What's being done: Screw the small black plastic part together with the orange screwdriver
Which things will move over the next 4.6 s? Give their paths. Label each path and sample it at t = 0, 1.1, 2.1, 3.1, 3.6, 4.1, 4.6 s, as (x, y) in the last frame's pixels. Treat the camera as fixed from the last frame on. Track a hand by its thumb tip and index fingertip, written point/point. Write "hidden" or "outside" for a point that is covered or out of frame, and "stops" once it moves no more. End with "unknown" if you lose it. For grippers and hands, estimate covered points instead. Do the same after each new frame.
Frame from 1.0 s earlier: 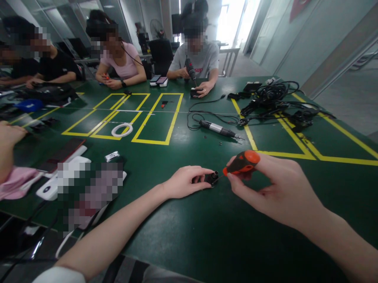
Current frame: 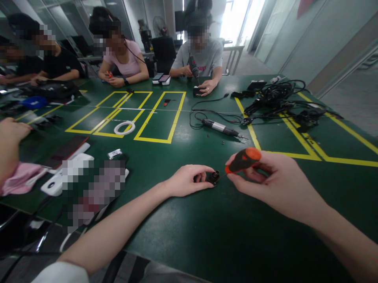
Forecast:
orange and black screwdriver: hidden (245, 160) (245, 155) (244, 162) (242, 164) (248, 161) (232, 162)
left hand: (214, 188)/(216, 175) (203, 187)/(211, 174) (213, 185)/(210, 174) (211, 185)/(214, 175) (212, 184)/(213, 176) (210, 183)/(211, 176) (209, 180)/(206, 177)

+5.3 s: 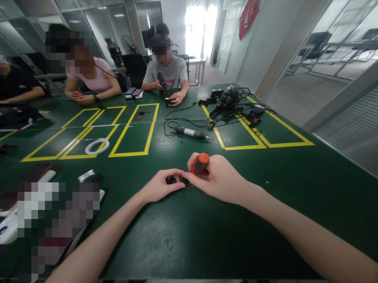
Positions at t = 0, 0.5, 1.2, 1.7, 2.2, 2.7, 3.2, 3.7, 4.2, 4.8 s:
right hand: (185, 174)/(192, 175) (193, 179)/(188, 174) (188, 174)/(190, 174) (188, 173)/(189, 172) (187, 172)/(191, 174) (188, 173)/(190, 173) (190, 175)/(190, 173) (191, 174)/(189, 171) (189, 172)/(190, 170) (189, 171)/(189, 172)

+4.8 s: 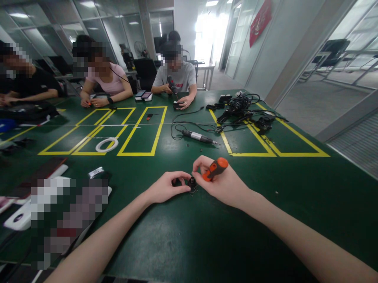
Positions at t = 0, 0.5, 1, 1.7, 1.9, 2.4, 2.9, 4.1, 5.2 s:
orange and black screwdriver: (214, 170) (211, 164) (211, 164) (212, 166) (208, 164) (210, 164) (209, 164) (213, 166) (212, 169)

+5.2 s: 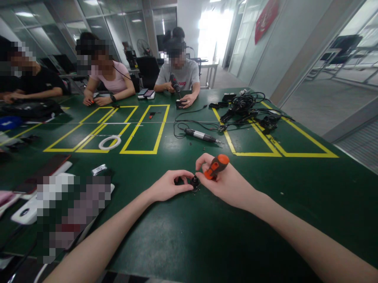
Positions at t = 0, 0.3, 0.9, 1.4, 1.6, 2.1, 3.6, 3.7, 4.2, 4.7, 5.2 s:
orange and black screwdriver: (216, 167) (214, 163) (214, 163) (211, 161) (210, 161) (209, 162) (205, 171) (206, 171) (202, 161) (210, 160) (213, 160)
right hand: (198, 174)/(197, 173) (199, 173)/(199, 174) (198, 172)/(199, 173) (198, 173)/(197, 174) (199, 175)/(195, 173) (198, 175)/(195, 174) (193, 183)/(198, 185) (193, 184)/(198, 185) (197, 178)/(192, 177) (194, 174)/(199, 178) (201, 177)/(195, 175)

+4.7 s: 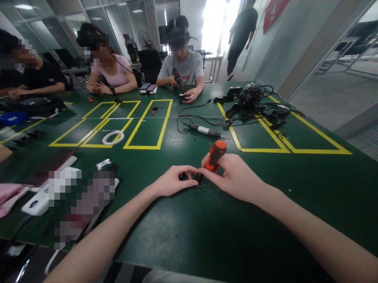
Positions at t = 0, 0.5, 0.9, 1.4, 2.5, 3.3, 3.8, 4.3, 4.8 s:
orange and black screwdriver: (216, 156) (219, 156) (226, 164) (218, 156) (223, 159) (227, 164) (228, 164) (219, 160) (206, 160)
right hand: (199, 170)/(204, 174) (206, 173)/(200, 171) (203, 170)/(199, 169) (204, 172)/(199, 169) (202, 170)/(202, 171) (203, 170)/(203, 169) (200, 170)/(201, 171) (200, 171)/(203, 172) (193, 175)/(202, 177)

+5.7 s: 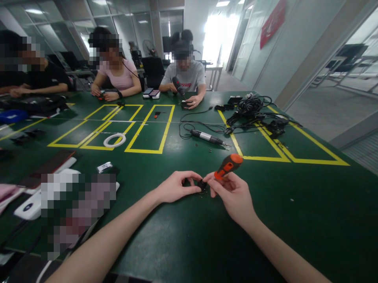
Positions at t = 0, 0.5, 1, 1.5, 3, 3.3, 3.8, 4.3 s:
orange and black screwdriver: (227, 167) (223, 170) (221, 155) (223, 164) (225, 161) (224, 160) (227, 163) (222, 158)
right hand: (204, 179)/(210, 183) (204, 182)/(208, 181) (211, 178)/(209, 176) (205, 182)/(209, 181) (206, 176)/(206, 165) (206, 177)/(211, 170) (211, 167)/(209, 172) (213, 171)/(211, 138)

